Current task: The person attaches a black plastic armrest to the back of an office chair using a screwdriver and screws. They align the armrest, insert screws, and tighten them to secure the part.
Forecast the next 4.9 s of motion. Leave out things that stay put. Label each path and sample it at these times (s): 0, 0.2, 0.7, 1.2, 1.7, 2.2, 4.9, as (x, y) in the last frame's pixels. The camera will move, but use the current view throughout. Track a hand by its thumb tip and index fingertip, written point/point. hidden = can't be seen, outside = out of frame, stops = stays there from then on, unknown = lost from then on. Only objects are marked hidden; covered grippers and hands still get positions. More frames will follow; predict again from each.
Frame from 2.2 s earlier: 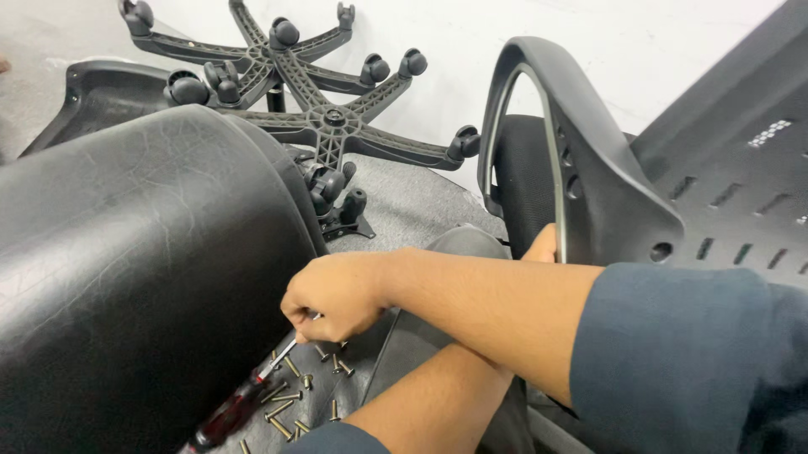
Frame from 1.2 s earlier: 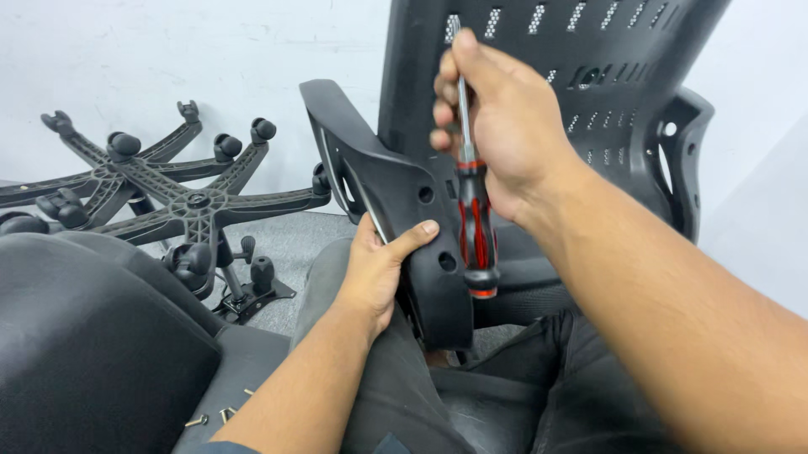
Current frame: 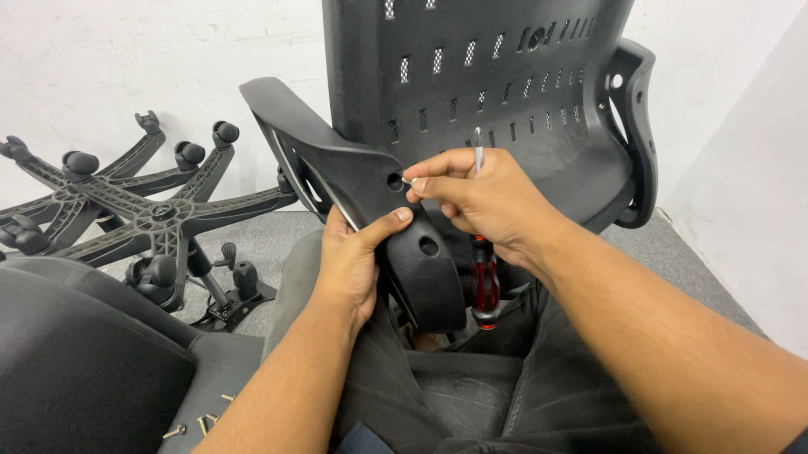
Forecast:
red and black screwdriver: (482, 246) (484, 253) (490, 243) (482, 234) (514, 181) (519, 139) hidden
black plastic armrest: (360, 183) (360, 184) (360, 182) (359, 181) (362, 180) (360, 182) (370, 158)
left hand: (407, 215)/(379, 188) (407, 214)/(379, 189) (407, 213)/(378, 189) (408, 214)/(382, 189) (407, 216)/(377, 191) (408, 216)/(378, 190) (397, 171)/(381, 154)
right hand: (421, 186)/(412, 180) (411, 193)/(409, 186) (405, 188)/(405, 184) (394, 184)/(400, 171) (484, 90)/(486, 85) (503, 41)/(527, 52) unknown

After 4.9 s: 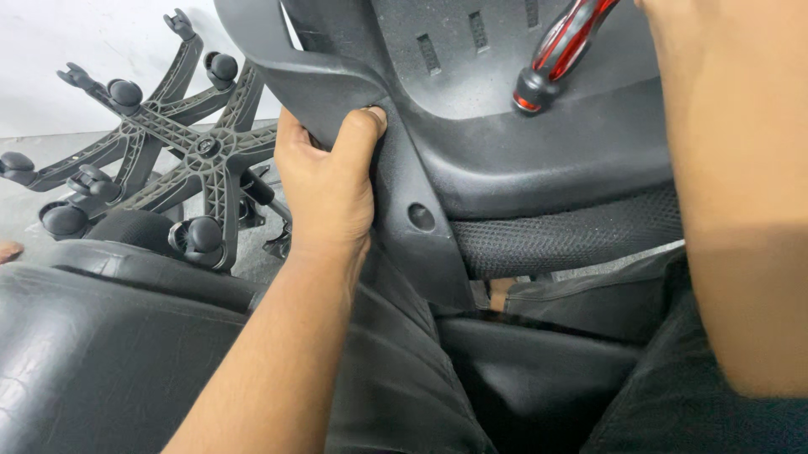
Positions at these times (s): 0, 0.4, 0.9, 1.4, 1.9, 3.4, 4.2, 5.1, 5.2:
red and black screwdriver: hidden hidden hidden hidden (506, 112) outside outside (728, 163) (728, 156)
black plastic armrest: (331, 95) (327, 90) (326, 88) (312, 98) (312, 110) (328, 115) (327, 117) (325, 106) (324, 110)
left hand: (372, 112)/(352, 84) (365, 110)/(347, 83) (366, 109)/(332, 66) (349, 117)/(320, 74) (347, 125)/(317, 84) (368, 127)/(300, 102) (369, 125)/(309, 93) stops

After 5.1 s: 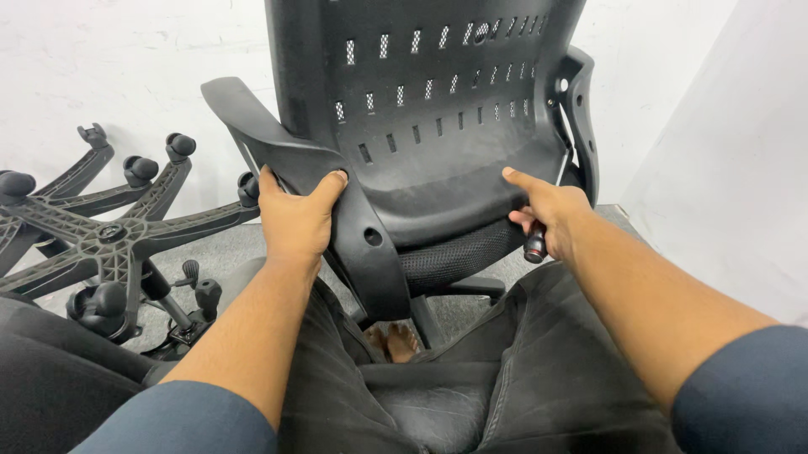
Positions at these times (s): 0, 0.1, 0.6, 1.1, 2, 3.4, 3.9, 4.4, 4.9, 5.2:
red and black screwdriver: (545, 217) (545, 214) (535, 221) (533, 228) (434, 216) (420, 179) (418, 185) (430, 180) (425, 186) (429, 190)
brass screw: hidden hidden hidden (336, 174) (352, 173) (356, 168) (362, 175) stops
black office chair with slotted backrest: (436, 101) (434, 103) (430, 102) (424, 101) (424, 101) (423, 67) (434, 58) stops
left hand: (340, 174)/(290, 157) (340, 174)/(289, 157) (336, 174)/(287, 156) (352, 182)/(280, 158) (358, 186)/(310, 168) (356, 178)/(325, 160) (354, 168)/(332, 165) (350, 164)/(328, 167) (341, 161)/(330, 167) (339, 160)/(331, 164)
right hand: (506, 173)/(521, 205) (503, 173)/(517, 207) (503, 177)/(517, 206) (510, 210)/(511, 202) (432, 237)/(437, 223) (425, 198)/(438, 172) (432, 187)/(418, 177) (442, 200)/(442, 178) (436, 186)/(425, 189) (442, 207)/(446, 205)

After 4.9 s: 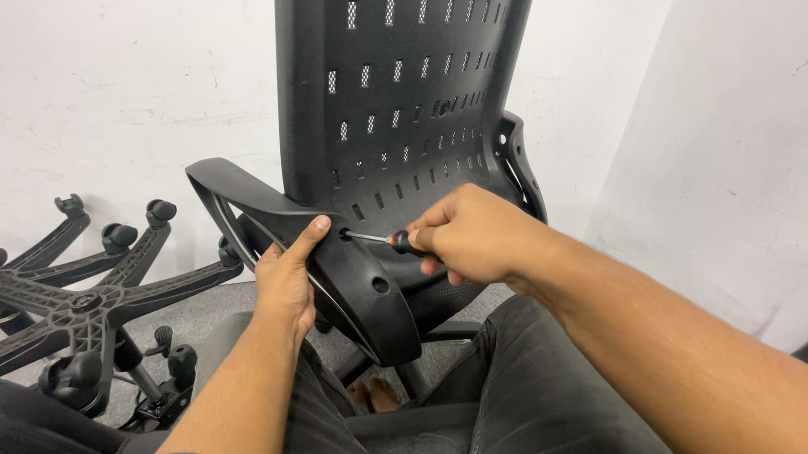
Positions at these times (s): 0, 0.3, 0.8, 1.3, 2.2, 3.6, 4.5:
red and black screwdriver: (404, 241) (408, 244) (491, 219) (516, 226) (503, 220) (502, 225) (496, 223)
black office chair with slotted backrest: (404, 132) (405, 133) (404, 140) (402, 154) (397, 159) (399, 163) (397, 166)
left hand: (325, 222)/(314, 227) (325, 221)/(315, 224) (326, 220)/(288, 229) (341, 227)/(283, 231) (349, 218)/(302, 239) (345, 235)/(309, 227) (326, 198)/(292, 213)
right hand: (414, 241)/(404, 243) (421, 258)/(423, 257) (469, 234)/(481, 251) (491, 235)/(488, 243) (466, 215)/(478, 236) (468, 216)/(482, 232) (455, 217)/(473, 241)

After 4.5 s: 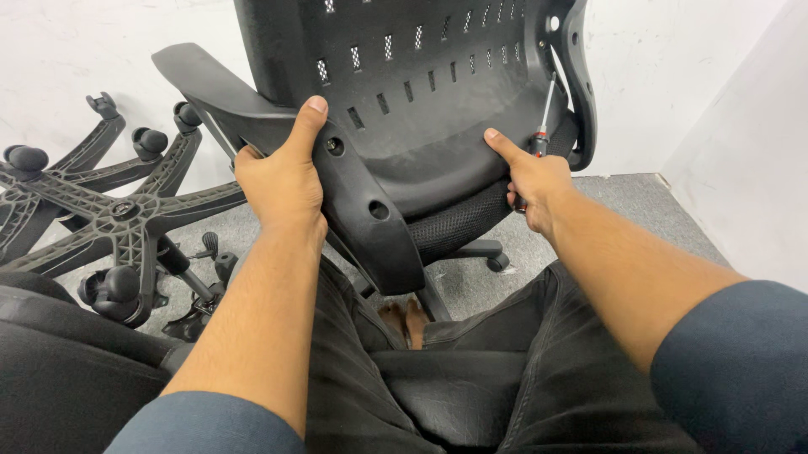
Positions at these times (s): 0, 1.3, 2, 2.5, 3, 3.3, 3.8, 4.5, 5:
red and black screwdriver: (540, 144) (543, 145) (551, 154) (464, 159) (437, 186) (418, 189) (410, 184) (401, 166) (399, 158)
brass screw: (333, 146) (333, 146) (333, 146) (333, 146) (333, 146) (316, 146) stops
black office chair with slotted backrest: (414, 61) (415, 59) (421, 52) (411, 59) (410, 47) (408, 46) (405, 48) stops
left hand: (318, 102)/(285, 123) (314, 99)/(276, 122) (314, 103)/(275, 129) (317, 145)/(264, 129) (316, 142)/(292, 129) stops
right hand: (489, 134)/(509, 165) (496, 136)/(517, 159) (502, 141)/(517, 162) (462, 175)/(453, 173) (451, 207)/(442, 180) (428, 207)/(422, 179) (421, 206)/(419, 176) (428, 195)/(424, 153) (409, 163)/(402, 144)

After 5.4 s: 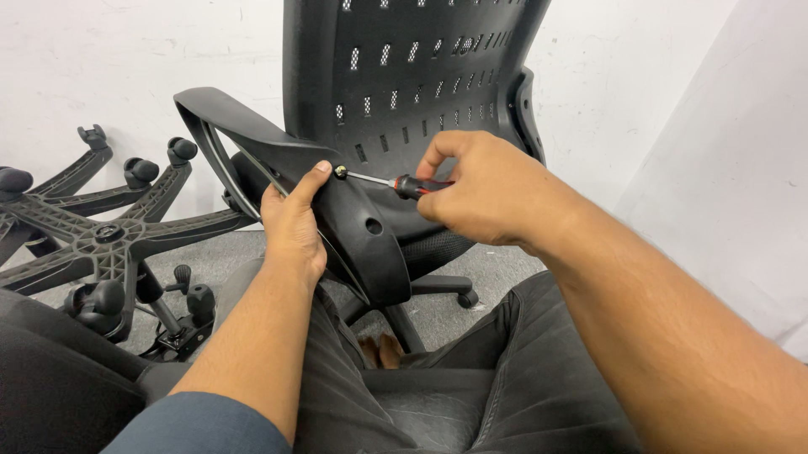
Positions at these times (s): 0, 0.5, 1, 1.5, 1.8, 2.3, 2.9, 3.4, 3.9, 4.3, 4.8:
red and black screwdriver: (412, 187) (408, 198) (420, 187) (416, 193) (420, 191) (412, 194) (414, 186) (400, 192) (427, 199) (347, 228) (259, 276)
black plastic armrest: (298, 163) (291, 159) (291, 159) (292, 162) (283, 157) (284, 157) (301, 165) (311, 172) (275, 158) (302, 163) (309, 170)
black office chair with slotted backrest: (410, 101) (409, 98) (409, 98) (413, 97) (412, 99) (414, 94) (416, 76) (413, 75) (412, 79) (410, 110) (410, 110)
left hand: (328, 166)/(311, 160) (321, 156)/(310, 160) (321, 157)/(309, 160) (321, 158)/(311, 162) (307, 139)/(299, 176) (312, 141)/(306, 165) (278, 130)/(306, 168) (301, 132)/(299, 179) (299, 134)/(307, 172) (273, 148)/(306, 167) (214, 196)/(264, 203)
right hand: (427, 206)/(427, 188) (418, 191)/(414, 214) (431, 199)/(417, 169) (428, 203)/(433, 199) (430, 207)/(420, 181) (425, 195)/(432, 202) (428, 198)/(421, 183) (419, 190)/(409, 199) (454, 186)/(444, 211) (382, 232)/(348, 243) (268, 291)/(256, 285)

